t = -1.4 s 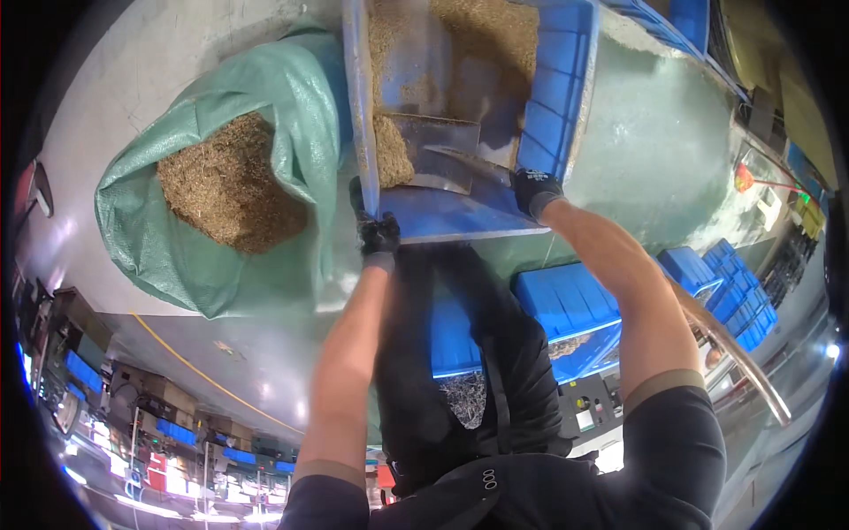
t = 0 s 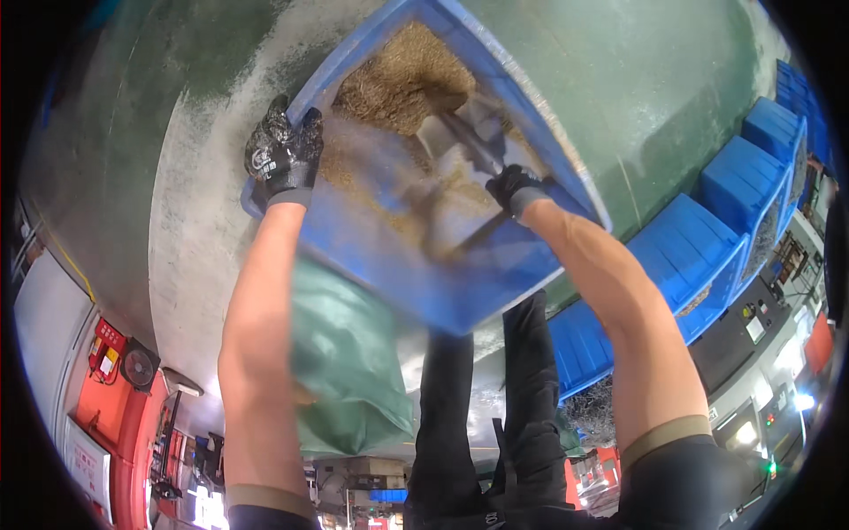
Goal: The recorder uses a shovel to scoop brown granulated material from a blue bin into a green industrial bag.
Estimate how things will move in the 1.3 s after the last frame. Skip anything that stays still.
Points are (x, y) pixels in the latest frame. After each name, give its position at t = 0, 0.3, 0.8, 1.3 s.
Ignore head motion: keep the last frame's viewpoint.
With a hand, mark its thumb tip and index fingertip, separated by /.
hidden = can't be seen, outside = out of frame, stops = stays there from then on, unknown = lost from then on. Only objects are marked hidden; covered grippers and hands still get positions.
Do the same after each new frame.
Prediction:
metal shovel with wooden handle: (467, 139) (464, 123) (448, 130) (551, 230)
blue plastic bin of brown granules: (427, 172) (421, 169) (438, 175) (431, 202)
left hand: (313, 112)/(281, 95) (305, 109)/(273, 92) (289, 166)/(241, 129) (294, 462)/(263, 465)
right hand: (494, 185)/(505, 177) (498, 160)/(504, 160) (511, 200)/(513, 192) (607, 299)/(614, 294)

